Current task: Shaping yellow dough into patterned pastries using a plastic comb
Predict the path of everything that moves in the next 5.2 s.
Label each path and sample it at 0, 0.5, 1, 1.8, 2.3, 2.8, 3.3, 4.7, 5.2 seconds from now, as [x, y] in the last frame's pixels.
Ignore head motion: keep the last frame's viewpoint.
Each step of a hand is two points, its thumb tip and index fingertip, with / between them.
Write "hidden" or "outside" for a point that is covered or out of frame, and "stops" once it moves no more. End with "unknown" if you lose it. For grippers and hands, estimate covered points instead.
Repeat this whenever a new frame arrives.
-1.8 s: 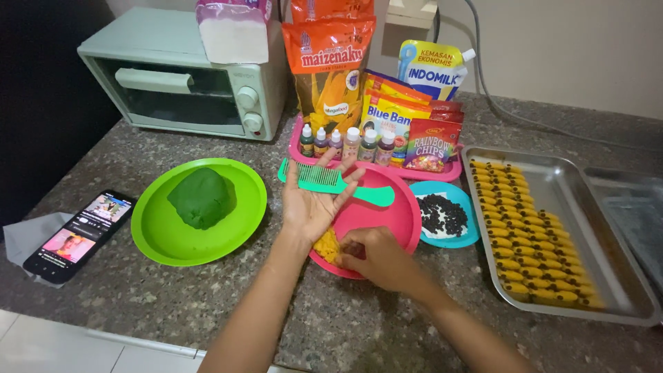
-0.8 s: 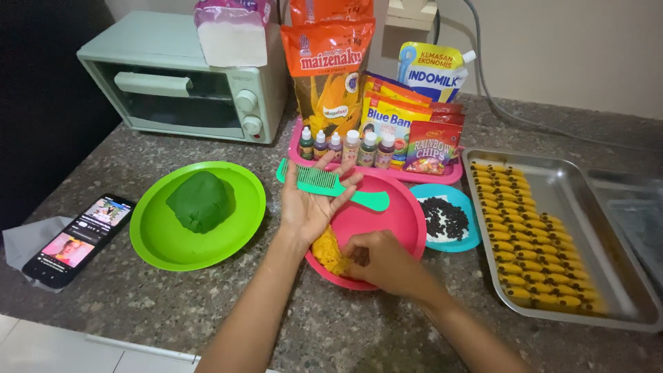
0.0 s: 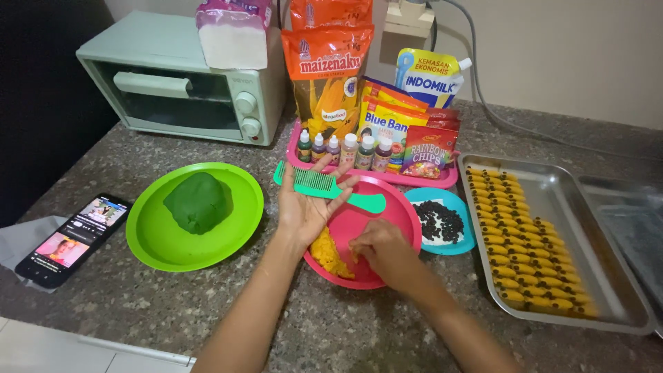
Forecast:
right hand: [356, 248]/[351, 255] [344, 279]/[347, 265] [356, 261]/[352, 258] [353, 249]/[349, 245] [358, 244]/[359, 245] [362, 248]/[353, 249] [353, 255]/[349, 255] [347, 273]/[349, 268] [368, 256]/[358, 251]

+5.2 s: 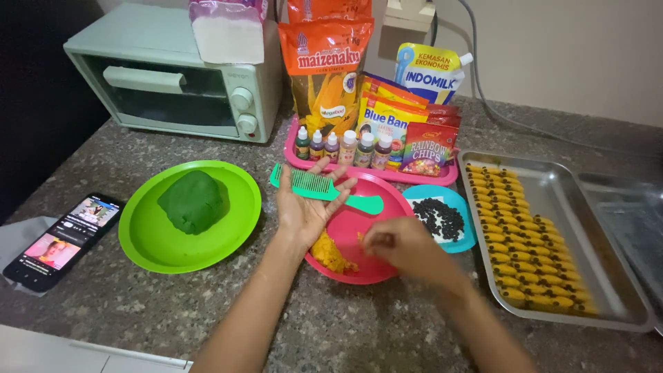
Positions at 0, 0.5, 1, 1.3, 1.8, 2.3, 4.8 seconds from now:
green plastic comb: [325, 190] [326, 189] [326, 190] [325, 189] [351, 194] [384, 208] [395, 219]
small yellow dough piece: [360, 237] [362, 242] [362, 247] [358, 241] [348, 229] hidden hidden
left hand: [286, 165]/[328, 160] [285, 165]/[328, 159] [285, 166]/[327, 159] [284, 165]/[327, 158] [321, 162]/[369, 160] [326, 212]/[339, 149] [350, 190]/[376, 159]
right hand: [369, 256]/[359, 252] [367, 234]/[361, 238] [363, 246]/[358, 245] [365, 243]/[363, 242] [350, 229]/[349, 221] [323, 194]/[312, 143] [357, 185]/[355, 138]

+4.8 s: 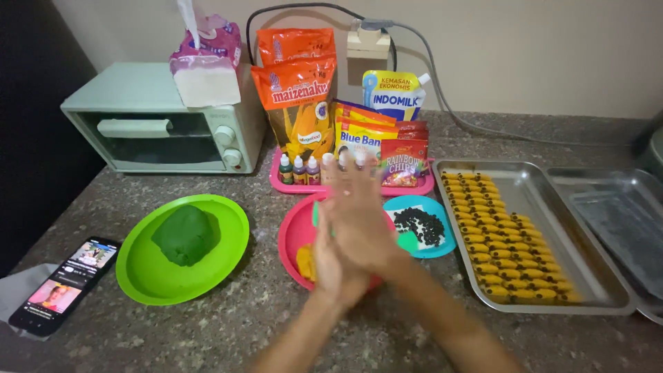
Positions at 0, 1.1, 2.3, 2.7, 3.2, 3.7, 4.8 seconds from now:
green plastic comb: [365, 228] [369, 233] [361, 232] [364, 233] [378, 240] [368, 233] [351, 230]
small yellow dough piece: hidden hidden [362, 240] [357, 232] [371, 227] [360, 221] [345, 226]
left hand: [320, 206]/[342, 176] [314, 203]/[358, 188] [340, 216]/[386, 201] [349, 215]/[397, 200] [364, 219]/[398, 201] [342, 213]/[372, 200] [324, 202]/[356, 189]
right hand: [326, 201]/[323, 159] [331, 202]/[326, 161] [369, 173]/[351, 172] [363, 177]/[348, 176] [382, 165]/[360, 167] [379, 167]/[359, 164] [336, 197]/[328, 187]

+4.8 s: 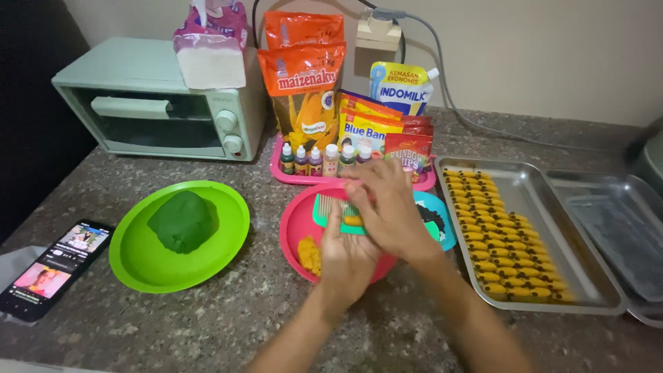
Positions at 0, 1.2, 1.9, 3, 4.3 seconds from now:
green plastic comb: [357, 224] [374, 226] [373, 229] [349, 218] [338, 216]
small yellow dough piece: [353, 220] [368, 216] [367, 219] [330, 209] [316, 207]
left hand: [331, 195]/[364, 183] [353, 203]/[385, 187] [354, 206]/[385, 192] [311, 197]/[347, 183] [298, 195]/[335, 178]
right hand: [347, 190]/[338, 179] [379, 227]/[380, 204] [374, 231]/[380, 208] [429, 227]/[425, 226] [437, 218]/[425, 210]

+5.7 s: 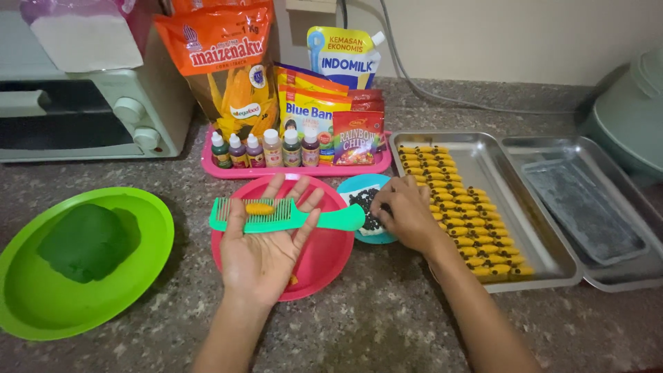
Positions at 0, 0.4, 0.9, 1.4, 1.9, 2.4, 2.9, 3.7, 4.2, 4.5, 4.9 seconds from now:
green plastic comb: [287, 217] [288, 217] [289, 226] [293, 226] [298, 224] [289, 224] [301, 221] [280, 216] stops
small yellow dough piece: [259, 208] [261, 208] [277, 214] [283, 213] [289, 212] [280, 212] [278, 211] [253, 209] stops
left hand: [234, 197]/[282, 174] [238, 199]/[283, 176] [271, 205]/[310, 188] [276, 204]/[317, 192] [268, 204]/[307, 180] [260, 206]/[300, 180] [253, 199]/[297, 178] [228, 200]/[271, 174] [229, 204]/[272, 179] stops
right hand: [377, 216]/[377, 216] [385, 194]/[382, 195] [278, 215]/[281, 217] [276, 215]/[283, 217] [309, 221]/[299, 196] [297, 248]/[285, 216] [379, 180]/[373, 159] [387, 202]/[373, 202] [407, 215]/[403, 221] [401, 210]/[393, 212] [393, 222]/[396, 221]

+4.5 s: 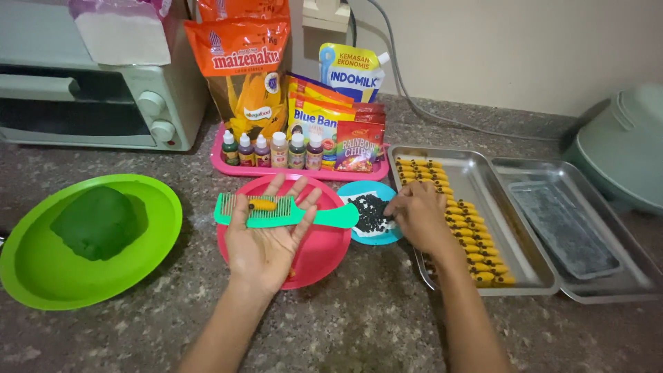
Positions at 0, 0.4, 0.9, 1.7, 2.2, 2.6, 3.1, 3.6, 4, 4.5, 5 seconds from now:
green plastic comb: [287, 213] [290, 215] [301, 220] [315, 231] [306, 231] [307, 228] [305, 226] [301, 222] [305, 226] [315, 225] [316, 224]
small yellow dough piece: [263, 204] [265, 206] [280, 208] [305, 217] [303, 218] [303, 216] [302, 214] [300, 212] [303, 213] [409, 201] [469, 194]
left hand: [240, 194]/[282, 175] [245, 194]/[285, 177] [261, 196]/[303, 182] [293, 204]/[322, 196] [289, 203]/[318, 199] [289, 203]/[324, 203] [290, 202]/[325, 198] [283, 198]/[321, 185] [283, 198]/[324, 187] [275, 195]/[320, 186] [277, 194]/[321, 185]
right hand: [397, 217]/[390, 218] [389, 228]/[392, 228] [370, 195]/[374, 193] [299, 200]/[303, 204] [298, 206]/[298, 209] [293, 220]/[297, 211] [295, 222]/[295, 205] [311, 224]/[308, 202] [309, 222]/[308, 209] [438, 182]/[435, 179] [473, 195]/[473, 194]

